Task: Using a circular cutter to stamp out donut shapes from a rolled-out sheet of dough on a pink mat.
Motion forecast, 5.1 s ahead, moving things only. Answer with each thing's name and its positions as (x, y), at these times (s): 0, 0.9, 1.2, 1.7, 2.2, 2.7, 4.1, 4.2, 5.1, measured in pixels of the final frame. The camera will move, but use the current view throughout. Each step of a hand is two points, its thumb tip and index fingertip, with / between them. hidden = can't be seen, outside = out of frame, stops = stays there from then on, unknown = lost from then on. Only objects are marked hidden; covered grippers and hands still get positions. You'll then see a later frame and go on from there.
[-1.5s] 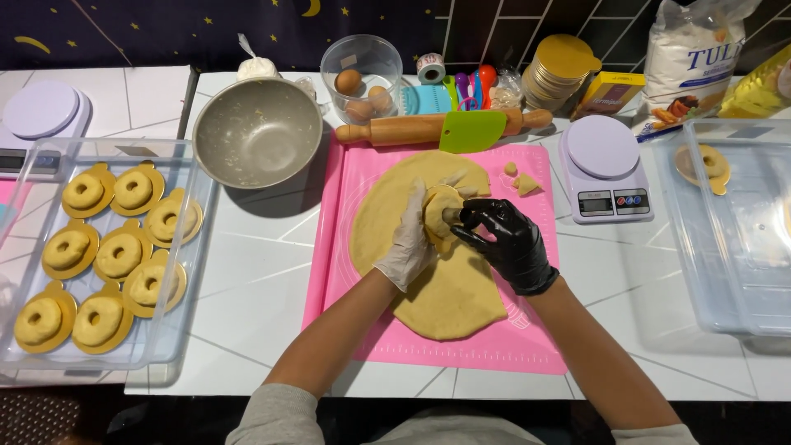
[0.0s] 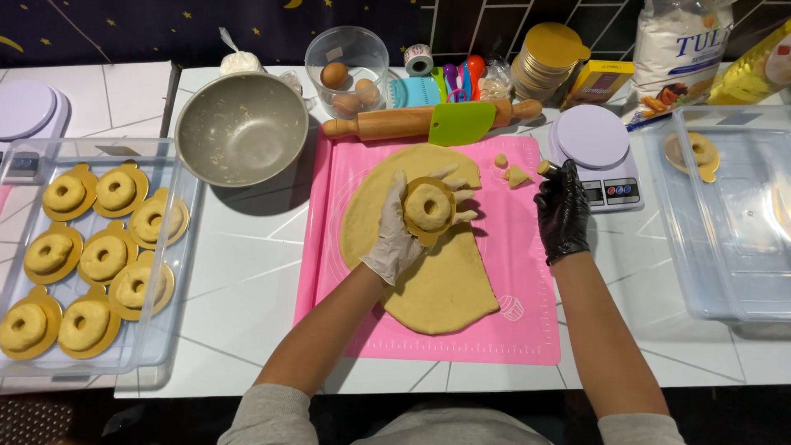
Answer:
small metal cylindrical cutter: (551, 172) (532, 169) (530, 180) (526, 184) (533, 173) (532, 143) (519, 144) stops
small round dough plug: (543, 167) (517, 174) (509, 176) (506, 182) (498, 183) stops
left hand: (401, 171)/(452, 166) (403, 172)/(460, 172) (403, 172)/(462, 171) (403, 174)/(460, 173) (406, 168)/(451, 173) (395, 179)/(446, 167) (415, 179)/(434, 183) stops
right hand: (568, 163)/(557, 167) (510, 176)/(526, 169) (510, 180)/(522, 175) (511, 179)/(522, 176) (538, 174)/(535, 177) (533, 153)/(543, 141) (433, 199)/(435, 184) (433, 196)/(432, 183) (447, 190)/(438, 183)

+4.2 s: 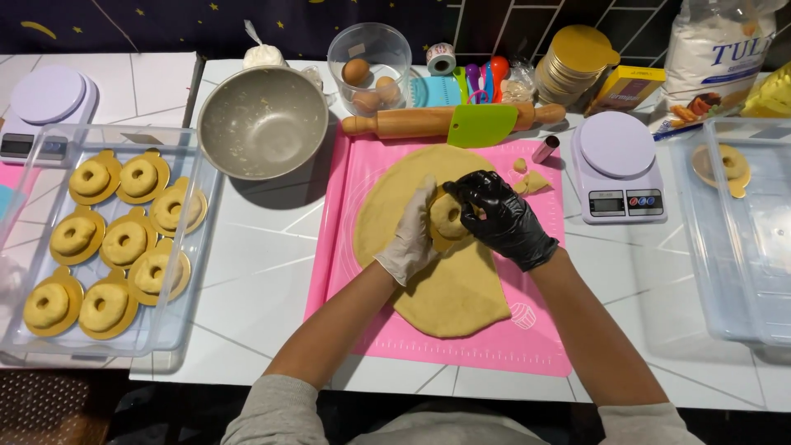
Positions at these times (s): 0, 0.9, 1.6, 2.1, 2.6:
dough donut on gold cardboard base: (449, 215) (446, 206) stops
left hand: (433, 176)/(459, 184) (431, 168)/(454, 180) (439, 173)/(462, 177) (421, 164)/(440, 191) (424, 171)/(456, 169)
right hand: (453, 196)/(453, 182) (469, 190)/(459, 183) (472, 189)/(461, 184) (450, 213)/(455, 183) (432, 224)/(439, 175)

